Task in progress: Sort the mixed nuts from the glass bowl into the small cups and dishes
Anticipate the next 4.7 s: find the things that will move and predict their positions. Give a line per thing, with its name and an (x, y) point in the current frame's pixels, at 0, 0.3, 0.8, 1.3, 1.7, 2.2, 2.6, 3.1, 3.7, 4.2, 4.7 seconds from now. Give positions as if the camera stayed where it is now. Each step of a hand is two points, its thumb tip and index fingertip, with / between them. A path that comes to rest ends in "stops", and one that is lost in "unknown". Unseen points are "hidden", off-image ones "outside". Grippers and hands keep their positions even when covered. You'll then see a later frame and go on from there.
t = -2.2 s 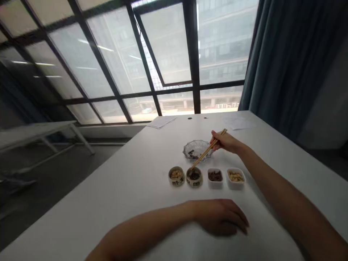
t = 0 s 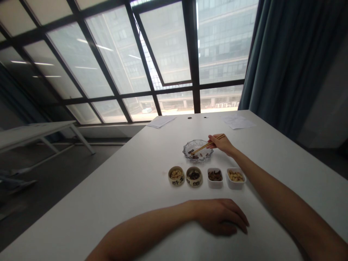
pair of wooden chopsticks: (209, 144) (211, 142) (210, 144) (210, 144) (209, 145) (211, 141) (211, 152) (214, 139) (210, 144) (211, 143) (233, 140)
small brown nut piece: hidden hidden hidden hidden hidden hidden hidden hidden hidden (193, 151) (212, 160)
right hand: (205, 135)/(209, 142) (209, 132)/(212, 139) (206, 135)/(211, 140) (206, 137)/(210, 141) (205, 137)/(209, 143) (213, 129)/(214, 137) (211, 136)/(212, 145) (218, 124)/(216, 134) (206, 135)/(210, 140) (212, 131)/(214, 138) (232, 125)/(236, 131)

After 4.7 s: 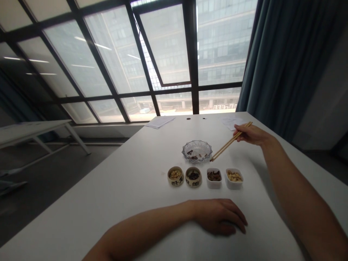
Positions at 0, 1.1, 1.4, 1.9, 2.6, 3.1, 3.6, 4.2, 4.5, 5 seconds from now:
pair of wooden chopsticks: (232, 141) (210, 142) (208, 145) (208, 146) (209, 146) (210, 146) (211, 152) (210, 142) stops
small dark seed: hidden hidden hidden hidden (191, 155) (189, 161) (192, 173) hidden hidden hidden
right hand: (231, 125)/(235, 132) (208, 134)/(210, 140) (208, 136)/(209, 142) (207, 138)/(209, 143) (210, 137)/(210, 144) (214, 133)/(213, 141) (214, 137)/(214, 146) (209, 135)/(210, 141) (208, 136)/(210, 142) (210, 135)/(210, 142)

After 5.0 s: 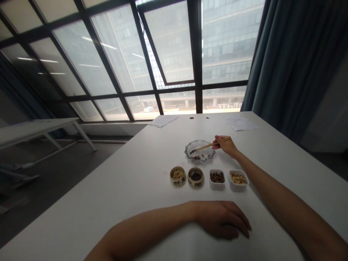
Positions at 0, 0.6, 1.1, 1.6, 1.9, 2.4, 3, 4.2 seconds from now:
pair of wooden chopsticks: (213, 144) (213, 144) (213, 144) (214, 144) (217, 140) (214, 152) (219, 152) (220, 133)
small dark seed: hidden hidden hidden (195, 150) (193, 148) (194, 172) hidden hidden
right hand: (214, 135)/(214, 142) (215, 135)/(214, 143) (215, 136)/(215, 143) (217, 135)/(216, 143) (223, 129)/(220, 138) (216, 138)/(216, 146) (222, 146)/(221, 147) (225, 127)/(225, 129)

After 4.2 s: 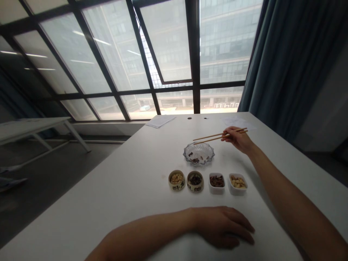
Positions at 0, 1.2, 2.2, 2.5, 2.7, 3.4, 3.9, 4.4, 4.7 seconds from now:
pair of wooden chopsticks: (220, 136) (217, 143) (219, 144) (224, 139) (233, 136) (233, 135) (220, 141) (219, 143) (222, 141)
small brown nut piece: hidden hidden (200, 155) (202, 151) (208, 154) hidden hidden (205, 153) (205, 153)
left hand: (239, 246)/(252, 244) (236, 242)/(250, 242) (235, 240)/(249, 242) (236, 237)/(249, 243) (236, 237)/(249, 242) (236, 236)/(250, 241) stops
right hand: (225, 130)/(225, 132) (215, 131)/(217, 141) (220, 130)/(220, 141) (227, 122)/(228, 134) (234, 116)/(235, 130) (229, 120)/(232, 132) (215, 131)/(219, 141) (214, 132)/(218, 142) (218, 128)/(221, 139)

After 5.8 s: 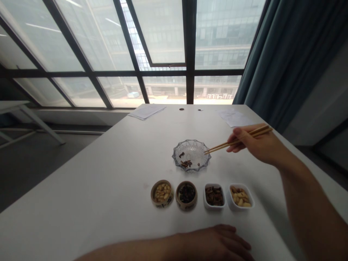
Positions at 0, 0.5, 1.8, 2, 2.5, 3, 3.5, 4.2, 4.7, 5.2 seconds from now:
pair of wooden chopsticks: (239, 141) (212, 151) (219, 146) (225, 147) (215, 163) (215, 148) (204, 151) (202, 153) (216, 144) (223, 163)
small dark seed: hidden hidden (190, 162) (187, 168) (182, 190) hidden hidden hidden hidden hidden
small dark seed: hidden hidden hidden hidden hidden hidden hidden (183, 154) (182, 152) (184, 189)
right hand: (232, 128)/(230, 140) (204, 143)/(209, 152) (217, 128)/(217, 145) (222, 126)/(220, 147) (207, 144)/(212, 165) (210, 135)/(211, 149) (199, 146)/(198, 154) (196, 149)/(196, 155) (211, 135)/(211, 142) (220, 153)/(218, 165)

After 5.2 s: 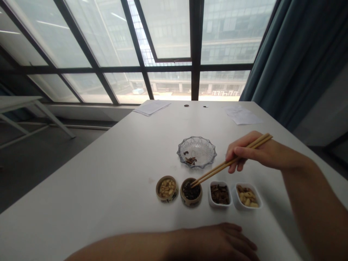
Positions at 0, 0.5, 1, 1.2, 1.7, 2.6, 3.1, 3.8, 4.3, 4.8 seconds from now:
pair of wooden chopsticks: (232, 161) (231, 164) (235, 164) (234, 167) (236, 151) (211, 148) (214, 144) (225, 163) (221, 139) (210, 148)
right hand: (230, 150)/(226, 163) (228, 161)/(226, 169) (237, 167)/(231, 168) (237, 173)/(231, 172) (237, 149)/(232, 151) (207, 145)/(208, 148) (212, 135)/(213, 142) (225, 152)/(224, 161) (221, 132)/(218, 137) (207, 145)/(206, 148)

